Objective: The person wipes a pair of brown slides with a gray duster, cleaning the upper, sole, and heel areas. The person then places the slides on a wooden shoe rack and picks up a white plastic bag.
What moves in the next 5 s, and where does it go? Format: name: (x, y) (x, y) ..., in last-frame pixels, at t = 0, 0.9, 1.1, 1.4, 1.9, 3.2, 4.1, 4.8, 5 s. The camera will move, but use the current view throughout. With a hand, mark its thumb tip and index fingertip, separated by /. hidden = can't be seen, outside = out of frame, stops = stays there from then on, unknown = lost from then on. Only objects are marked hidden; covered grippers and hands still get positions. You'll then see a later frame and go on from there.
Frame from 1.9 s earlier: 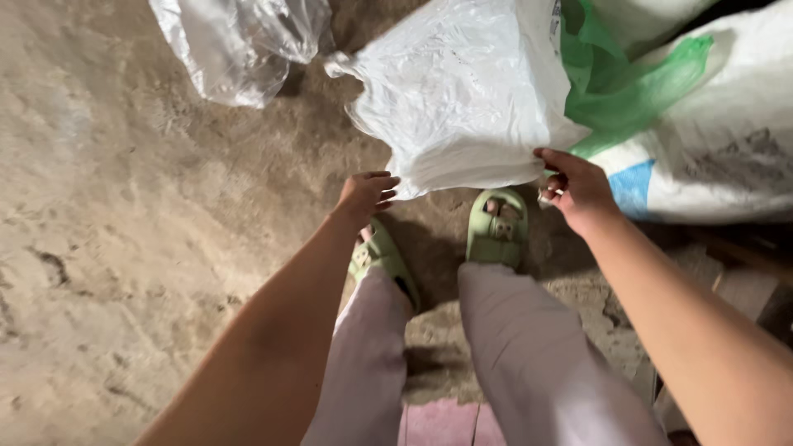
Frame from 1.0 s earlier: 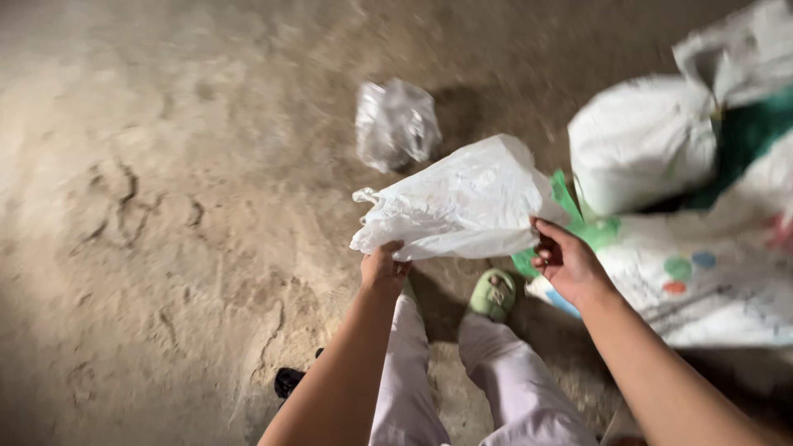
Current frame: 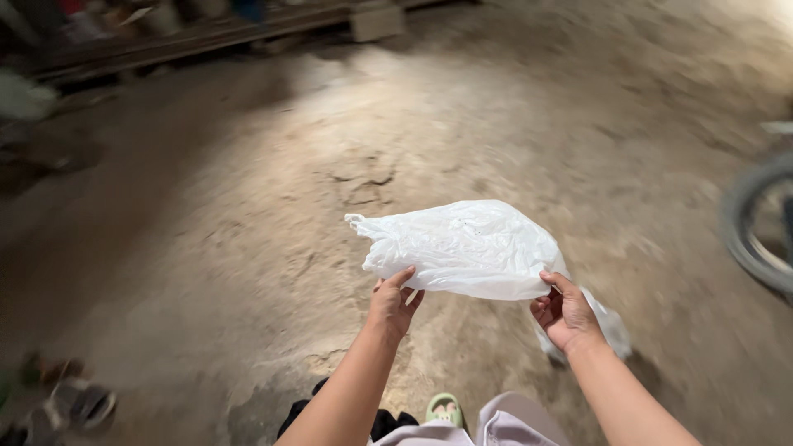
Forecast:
white plastic bag: (463, 250) (182, 195) (136, 190) (89, 194) outside outside outside outside outside
left hand: (412, 268)/(402, 261) (132, 241)/(129, 242) (82, 235)/(81, 236) (39, 241)/(37, 244) outside outside outside outside outside
right hand: (544, 274)/(545, 275) (244, 167)/(251, 167) (191, 155)/(199, 154) (133, 148)/(145, 148) (38, 160)/(50, 162) outside outside outside outside

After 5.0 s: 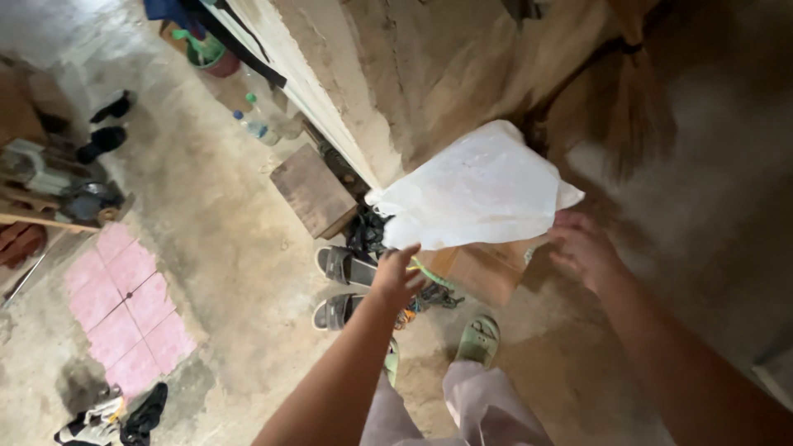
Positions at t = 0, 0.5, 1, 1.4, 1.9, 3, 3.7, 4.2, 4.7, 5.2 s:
white plastic bag: (477, 192) (483, 232) (483, 232) (483, 232) (483, 232) (483, 232) (483, 232) (483, 232) hidden hidden
left hand: (418, 247)/(404, 250) (402, 303)/(398, 306) (405, 311)/(400, 310) (409, 314)/(399, 308) (403, 331)/(403, 324) (301, 314)/(316, 311) (211, 365)/(226, 362) outside outside outside
right hand: (554, 235)/(559, 222) (522, 268)/(524, 251) (521, 265)/(521, 253) (529, 280)/(534, 268) (555, 285)/(566, 279) (447, 230)/(451, 229) (300, 221)/(312, 217) (276, 277)/(293, 278) (140, 366)/(161, 366) outside/(6, 443)

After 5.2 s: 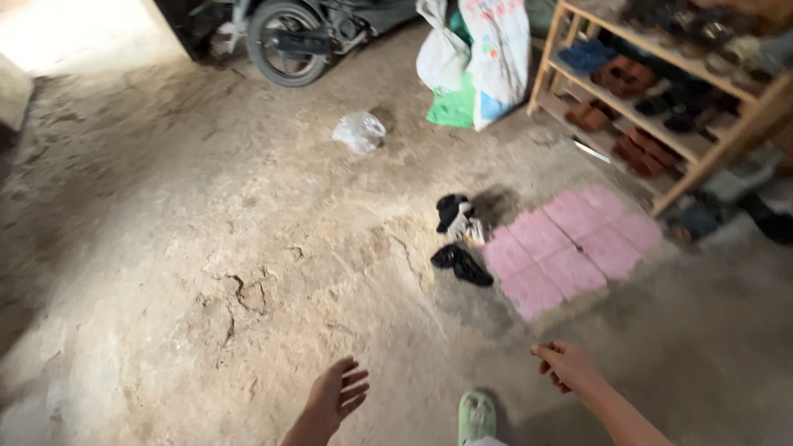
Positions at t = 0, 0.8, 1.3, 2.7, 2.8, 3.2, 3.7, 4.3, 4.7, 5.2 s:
left hand: (348, 361)/(357, 368) (334, 122)/(331, 132) (291, 46)/(292, 61) outside/(297, 14) outside/(297, 13) (294, 4)/(300, 23) (290, 27)/(296, 45) (293, 72)/(296, 90) (310, 119)/(311, 134) (337, 140)/(338, 144)
right hand: (537, 346)/(539, 358) (459, 106)/(467, 111) (387, 50)/(400, 54) outside/(363, 7) outside/(362, 5) (363, 6)/(365, 14) (366, 39)/(367, 49) (358, 77)/(360, 86) (374, 119)/(378, 126) (387, 129)/(389, 137)

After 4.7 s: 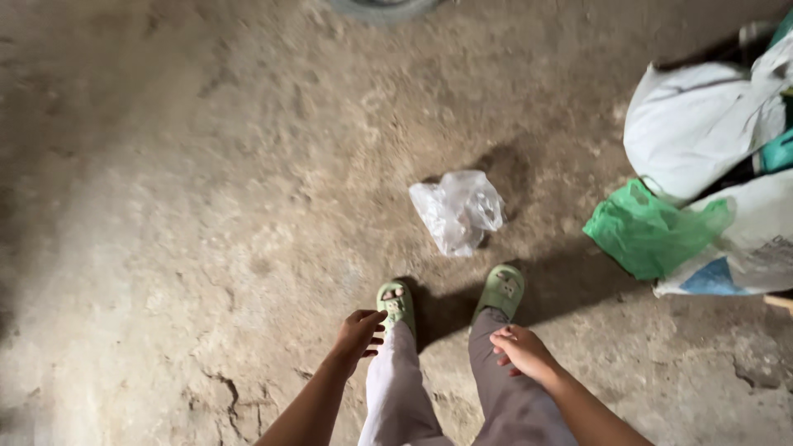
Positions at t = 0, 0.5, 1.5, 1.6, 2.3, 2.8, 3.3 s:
clear plastic bag: (457, 212) (457, 212) (457, 212) (466, 274) (484, 326) (457, 279) (465, 206)
left hand: (384, 312)/(379, 315) (427, 254)/(426, 254) (453, 281)/(446, 269) (447, 270)/(436, 257) (460, 313)/(458, 295) (408, 284)/(407, 262) (403, 214)/(391, 197)
right hand: (494, 337)/(495, 341) (509, 322)/(506, 325) (535, 378)/(533, 383) (532, 366)/(530, 370) (525, 322)/(532, 319) (517, 283)/(536, 259) (537, 183)/(556, 150)

